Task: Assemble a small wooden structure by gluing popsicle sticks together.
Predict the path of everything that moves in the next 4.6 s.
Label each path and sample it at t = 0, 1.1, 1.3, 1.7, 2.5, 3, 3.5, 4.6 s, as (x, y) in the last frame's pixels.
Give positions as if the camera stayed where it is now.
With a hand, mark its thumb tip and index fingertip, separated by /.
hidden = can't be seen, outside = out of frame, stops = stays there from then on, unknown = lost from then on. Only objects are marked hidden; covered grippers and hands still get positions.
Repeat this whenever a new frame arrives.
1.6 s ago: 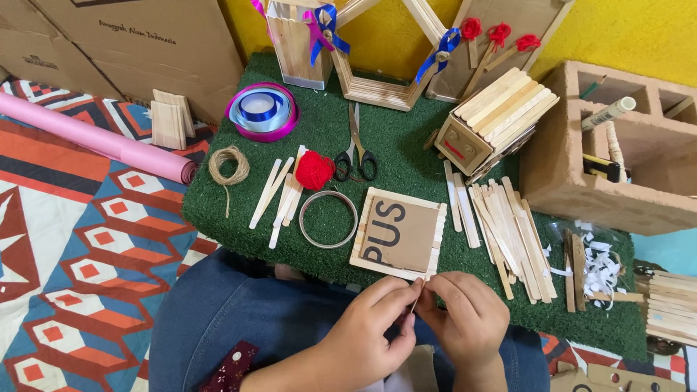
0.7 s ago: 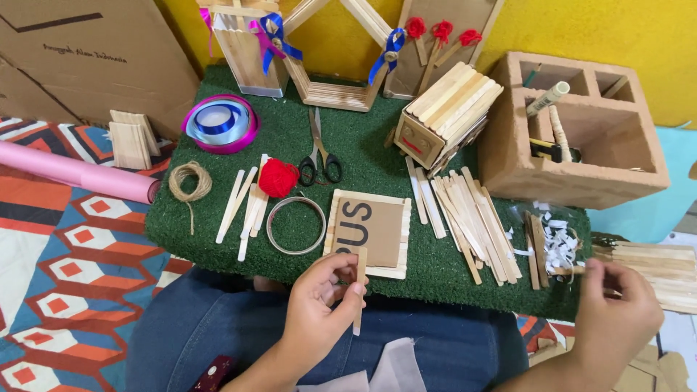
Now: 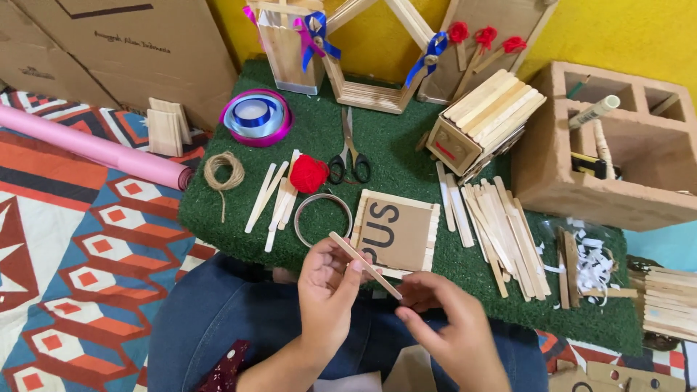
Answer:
left hand: (359, 261)/(348, 243) (395, 281)/(399, 275) (393, 281)/(396, 280) (394, 285)/(397, 283) (393, 283)/(394, 281) (392, 278)/(395, 279) (388, 276)/(391, 273) (391, 277)/(396, 273)
right hand: (400, 309)/(404, 281) (407, 287)/(405, 279) (403, 289)/(404, 282) (406, 287)/(406, 282) (408, 287)/(403, 280) (403, 283)/(400, 284) stops

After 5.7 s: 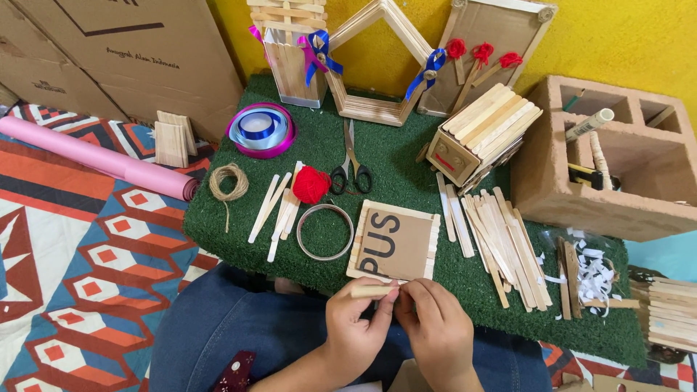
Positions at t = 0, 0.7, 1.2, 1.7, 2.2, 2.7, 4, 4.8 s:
popsicle stick with tape: (375, 291) (374, 290) (374, 290) (370, 284) (369, 294) (372, 309) (376, 325) (380, 274)
left hand: (392, 291)/(397, 287) (392, 290)/(395, 287) (392, 292)/(396, 287) (390, 291)/(393, 291) (394, 293)/(396, 286) (394, 295)/(399, 290) (403, 305)/(397, 314) (366, 281)/(372, 275)
right hand: (404, 291)/(407, 287) (401, 292)/(404, 288) (400, 294)/(404, 288) (405, 293)/(403, 289) (407, 291)/(407, 288) (405, 296)/(408, 288) (411, 296)/(415, 296) (607, 286)/(610, 295)

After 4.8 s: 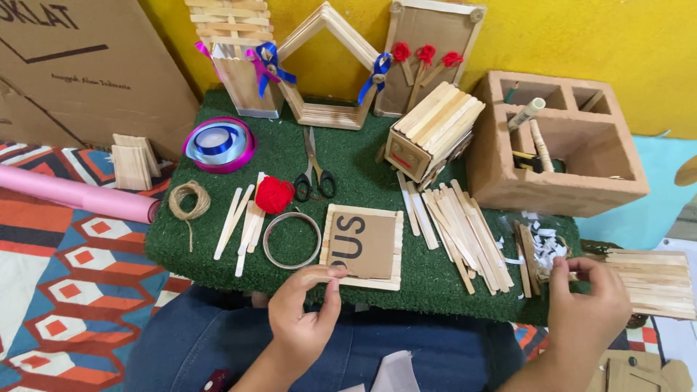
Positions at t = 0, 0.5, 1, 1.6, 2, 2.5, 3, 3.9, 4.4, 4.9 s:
popsicle stick with tape: (346, 273) (363, 230) (374, 226) (364, 208) stops
left hand: (334, 281)/(339, 274) (333, 217)/(335, 216) (345, 215)/(348, 211) (326, 214)/(329, 198) (329, 218)/(334, 205) stops
right hand: (563, 260)/(566, 268) (578, 268)/(572, 251) (400, 244)/(401, 229) (403, 213)/(399, 208) (404, 216)/(398, 210) (405, 217)/(398, 207) (407, 214)/(400, 212) (407, 217)/(400, 214) (409, 223)/(395, 213) (410, 226)/(385, 217)

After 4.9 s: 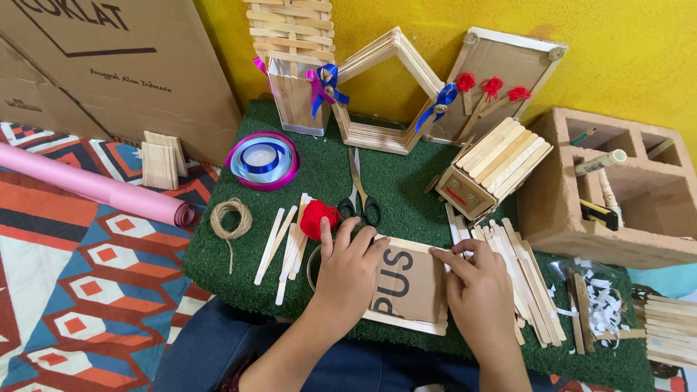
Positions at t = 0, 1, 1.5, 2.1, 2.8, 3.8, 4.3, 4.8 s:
square popsicle-stick panel with cardboard backing: (407, 285) (407, 285) (407, 285) (452, 301) (426, 308) (413, 325) stops
left hand: (376, 254)/(385, 241) (376, 250)/(374, 250) (359, 256)/(364, 245) (374, 310)/(395, 272) (381, 278)/(393, 242) (336, 345)/(316, 265) outside/(162, 375) (164, 389)/(178, 373)
right hand: (459, 268)/(433, 255) (466, 269)/(449, 256) (463, 287)/(461, 274) (512, 342)/(518, 334) (512, 351)/(522, 319) (465, 334)/(468, 309) unknown

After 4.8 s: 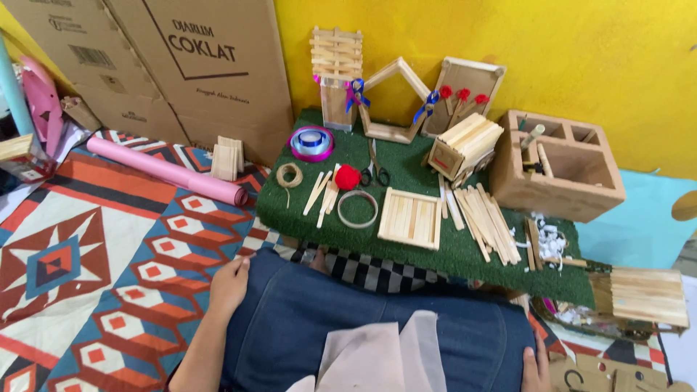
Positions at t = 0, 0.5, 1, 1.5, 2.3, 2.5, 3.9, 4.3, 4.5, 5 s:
square popsicle-stick panel with cardboard backing: (411, 218) (411, 218) (411, 218) (411, 218) (411, 218) (411, 218) (415, 151) (419, 161) (413, 173) (411, 166)
left hand: (244, 260)/(250, 260) (235, 245)/(242, 251) (226, 257)/(227, 259) (219, 266)/(223, 266) (322, 237)/(331, 224) (364, 199)/(376, 198) (384, 149)/(384, 148) (392, 159)/(392, 156) (389, 168)/(388, 160) (404, 179)/(381, 147)
right hand: (530, 343)/(533, 333) (524, 331)/(534, 319) (542, 359)/(524, 354) (539, 353)/(523, 343) (547, 307)/(556, 299) (490, 200)/(483, 186) (448, 157)/(442, 145) (450, 182)/(444, 167) (442, 196)/(435, 182) (430, 197)/(432, 182)

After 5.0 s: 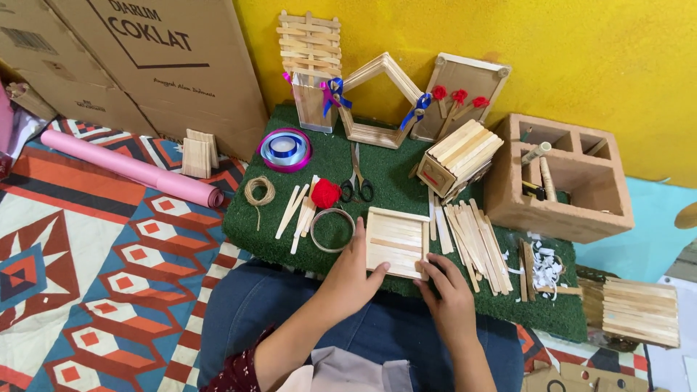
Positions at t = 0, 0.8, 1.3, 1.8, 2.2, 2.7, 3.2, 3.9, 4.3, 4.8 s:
popsicle stick with tape: (286, 212) (293, 205) (314, 217) (398, 277) (386, 304) (397, 289) stops
left hand: (387, 265)/(360, 218) (287, 221)/(280, 214) (304, 237)/(305, 232) (380, 279)/(381, 281) (390, 289)/(396, 271) (391, 293)/(400, 277) (390, 292)/(397, 280) (395, 293)/(401, 283) stops
right hand: (419, 280)/(421, 263) (448, 289)/(444, 278) (442, 285)/(434, 276) (407, 271)/(413, 256) (405, 275)/(403, 266) (402, 277)/(402, 270) (401, 282)/(405, 276) stops

